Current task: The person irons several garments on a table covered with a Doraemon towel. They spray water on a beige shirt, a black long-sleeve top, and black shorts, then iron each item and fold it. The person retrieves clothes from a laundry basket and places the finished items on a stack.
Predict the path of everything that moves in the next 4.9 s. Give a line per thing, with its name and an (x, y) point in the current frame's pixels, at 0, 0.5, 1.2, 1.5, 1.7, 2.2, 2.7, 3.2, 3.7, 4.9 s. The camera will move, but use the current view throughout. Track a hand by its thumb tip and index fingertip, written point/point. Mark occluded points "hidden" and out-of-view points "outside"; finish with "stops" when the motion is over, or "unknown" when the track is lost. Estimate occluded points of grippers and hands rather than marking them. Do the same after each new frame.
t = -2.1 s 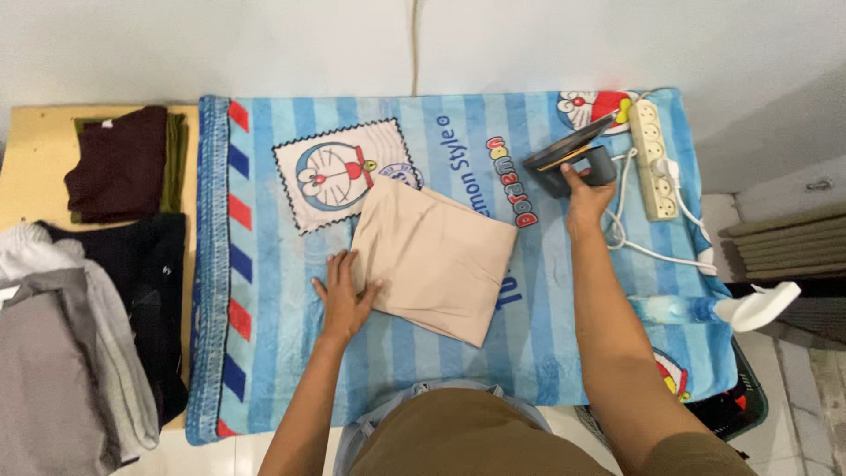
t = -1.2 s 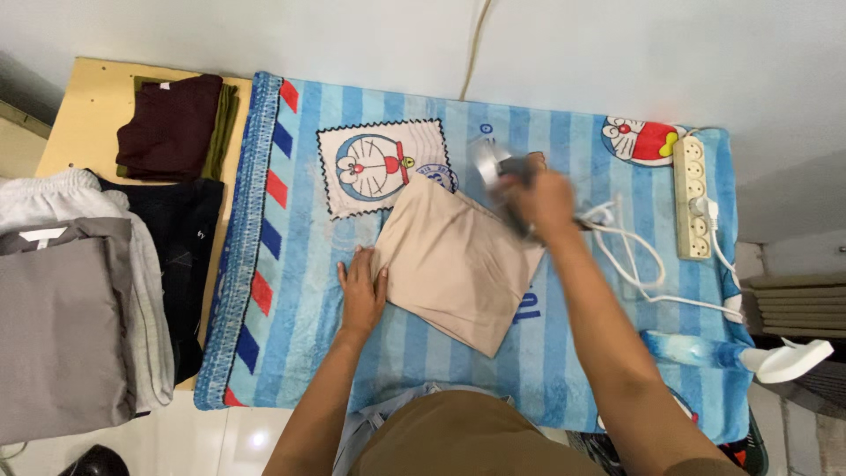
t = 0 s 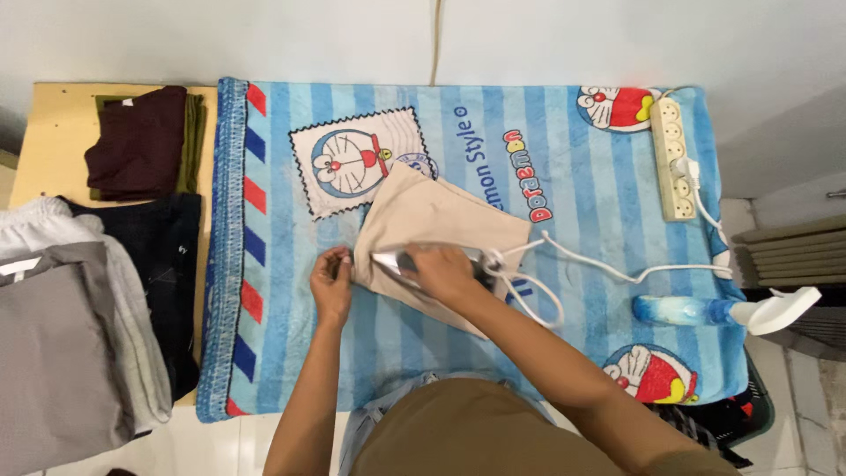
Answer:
dark grey clothes iron: (430, 267) (473, 309) (435, 228) (529, 237) (597, 183) (633, 168) (637, 156) (616, 139) (592, 144) (592, 144)
folded beige shirt: (439, 245) (442, 249) (421, 266) (437, 256) (437, 256) (437, 256) (437, 256) (435, 245) (426, 246) (34, 311)
left hand: (346, 258)/(344, 249) (342, 258)/(335, 251) (415, 288)/(393, 254) (415, 288)/(395, 256) (420, 287)/(401, 255) (428, 280)/(411, 247) (407, 282)/(399, 256) (383, 291)/(393, 296) (428, 281)/(428, 277) outside
right hand: (402, 274)/(411, 252) (454, 312)/(462, 297) (421, 213)/(441, 198) (518, 214)/(544, 204) (595, 179)/(621, 179) (619, 172)/(651, 170) (628, 161)/(653, 158) (617, 136)/(629, 137) (444, 224)/(473, 203) (77, 342)/(95, 299)

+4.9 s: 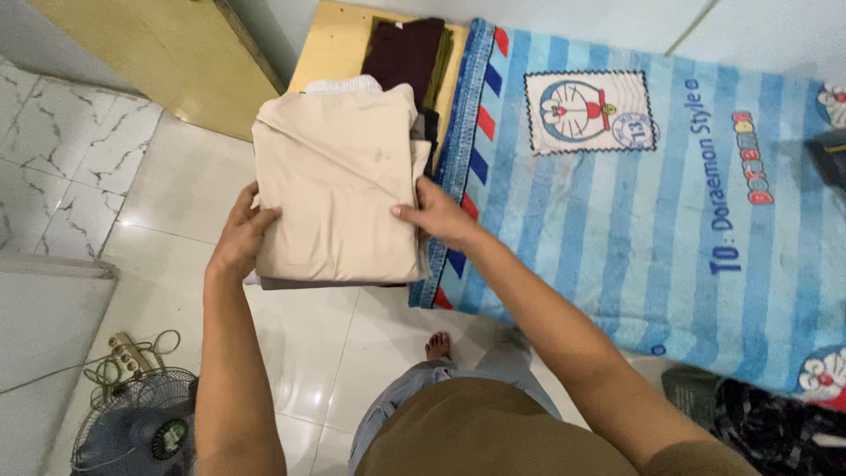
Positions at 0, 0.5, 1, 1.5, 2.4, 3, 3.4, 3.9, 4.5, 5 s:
folded beige shirt: (337, 188) (352, 211) stops
black long-sleeve top: hidden hidden hidden outside outside outside (822, 426) (821, 440) outside outside
black and grey plaid garment: (773, 430) (773, 430) (773, 430) (773, 430) (773, 430) (750, 446) (731, 449) (752, 439) stops
left hand: (278, 214)/(269, 185) (326, 201)/(301, 165) (645, 358)/(671, 348) outside (781, 461)/(820, 446) (720, 411)/(743, 398) (703, 412)/(707, 399) (704, 444)/(696, 426) outside/(806, 428) outside
right hand: (392, 211)/(395, 186) (485, 199)/(482, 189) (723, 379)/(712, 371) outside outside (770, 461)/(747, 452) (745, 415)/(738, 421) (717, 437)/(718, 439) outside outside

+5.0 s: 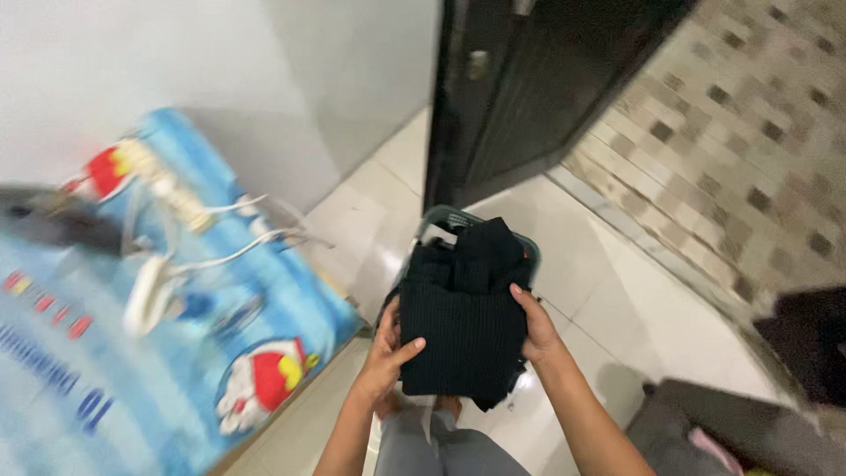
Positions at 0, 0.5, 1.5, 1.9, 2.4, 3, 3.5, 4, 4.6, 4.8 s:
black long-sleeve top: (463, 324) outside outside outside (25, 403) outside (122, 374) (158, 377) (125, 371) (113, 385)
left hand: (424, 341)/(406, 295) (222, 470)/(212, 470) outside outside outside outside outside (28, 426)/(26, 437) outside outside
right hand: (515, 288)/(496, 287) (328, 397)/(307, 372) outside outside (187, 325)/(205, 302) outside (264, 319)/(278, 320) (204, 258)/(219, 242) (167, 236)/(178, 230) (178, 280)/(198, 261)

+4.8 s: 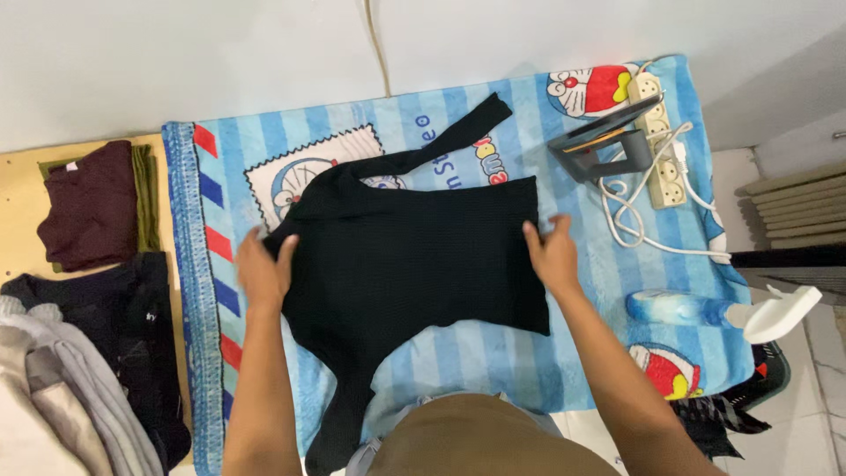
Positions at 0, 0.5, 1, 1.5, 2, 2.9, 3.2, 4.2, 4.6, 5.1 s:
dark grey clothes iron: (603, 143) (603, 143) (603, 143) (603, 143) (603, 143) (603, 143) (603, 143) (517, 237) (379, 246) (281, 269)
black long-sleeve top: (407, 258) (415, 259) (407, 265) (412, 282) stops
blue spray bottle with white trigger: (720, 312) (720, 312) (709, 304) (476, 391) (569, 417) (706, 302) (708, 344) stops
left hand: (293, 237)/(253, 228) (321, 314)/(278, 302) (347, 342)/(278, 313) (259, 340)/(220, 339) (269, 334)/(242, 326) (398, 228)/(393, 205) (376, 216)/(375, 193) (312, 261)/(311, 253) (272, 265)/(261, 254) (257, 332)/(241, 336)
right hand: (529, 227)/(553, 223) (555, 299)/(580, 292) (717, 252)/(769, 247) (437, 380)/(444, 373) (532, 369)/(532, 361) (708, 277)/(744, 261) (676, 240)/(714, 221) (494, 245)/(511, 227) (377, 250)/(393, 230) (291, 270)/(307, 246)

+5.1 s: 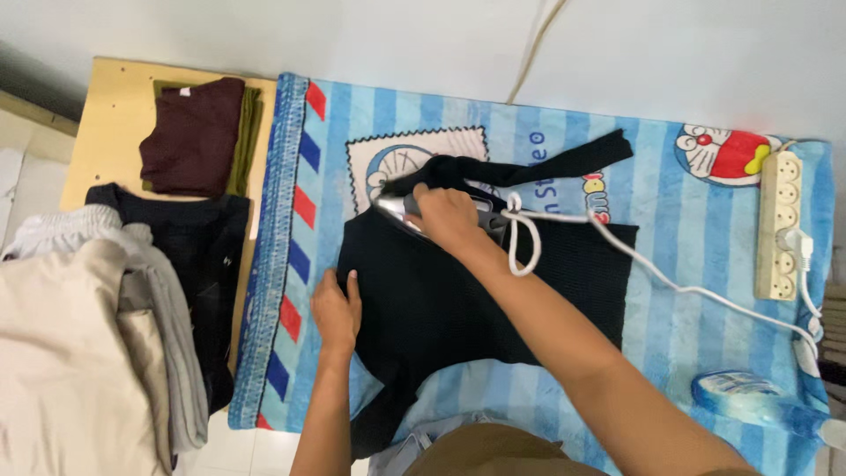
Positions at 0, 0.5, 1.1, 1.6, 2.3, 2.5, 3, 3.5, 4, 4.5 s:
dark grey clothes iron: (436, 217) (440, 295) (585, 358) (722, 356) outside outside stops
black long-sleeve top: (469, 284) (469, 284) (469, 284) (469, 284) (516, 265) (512, 257) (428, 299) (420, 337) (516, 291) (529, 237)
left hand: (352, 272)/(336, 271) (339, 271)/(330, 266) (380, 275)/(357, 260) (380, 280)/(359, 265) (401, 279)/(377, 279) (421, 306)/(403, 297) (268, 294)/(281, 274) (244, 301)/(232, 254) (352, 260)/(352, 204) (427, 184)/(421, 175)
right hand: (405, 224)/(425, 205) (425, 285)/(439, 275) (539, 321)/(561, 312) (629, 281)/(654, 281) (758, 265)/(791, 267) (622, 321)/(654, 325) (646, 312)/(645, 299) (668, 310)/(657, 302) (780, 329)/(768, 312) (716, 269)/(710, 257)

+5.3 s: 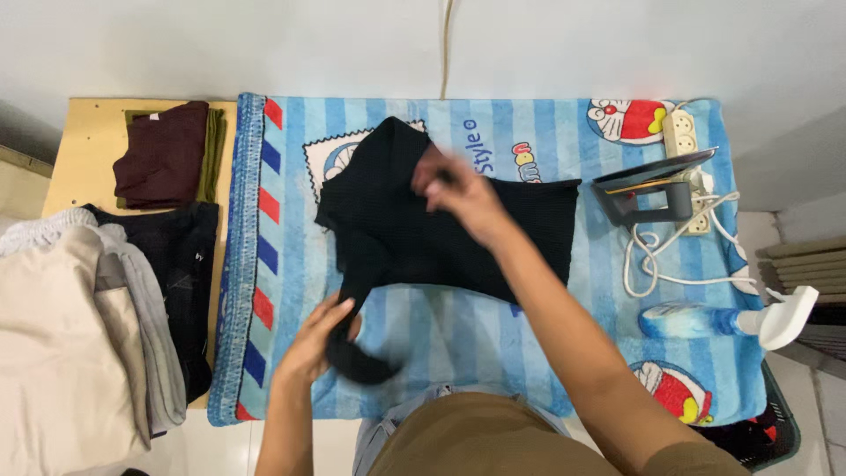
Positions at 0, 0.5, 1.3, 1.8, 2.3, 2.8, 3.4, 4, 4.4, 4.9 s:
dark grey clothes iron: (650, 189) (650, 189) (650, 189) (650, 189) (650, 189) (650, 189) (630, 159) (558, 287) (448, 283) (400, 274)
black long-sleeve top: (436, 235) (459, 232) (460, 275) (460, 261) (454, 266) (453, 249) stops
blue spray bottle with white trigger: (724, 321) (724, 321) (724, 321) (521, 348) (654, 378) (723, 352) (736, 319) stops
left hand: (352, 302)/(361, 303) (366, 289)/(372, 296) (365, 308)/(342, 312) (334, 273)/(337, 277) (327, 269)/(326, 274) (445, 291)/(437, 269) (429, 325)/(420, 303) (401, 321)/(391, 297) (362, 310)/(341, 300) (367, 322)/(348, 310)
right hand: (429, 189)/(435, 163) (577, 290)/(598, 295) (748, 312)/(805, 328) (498, 355)/(499, 347) (613, 335)/(622, 337) (737, 342)/(824, 338) (624, 180)/(638, 174) (545, 287)/(571, 279) (428, 299)/(440, 276) (381, 288)/(394, 269)

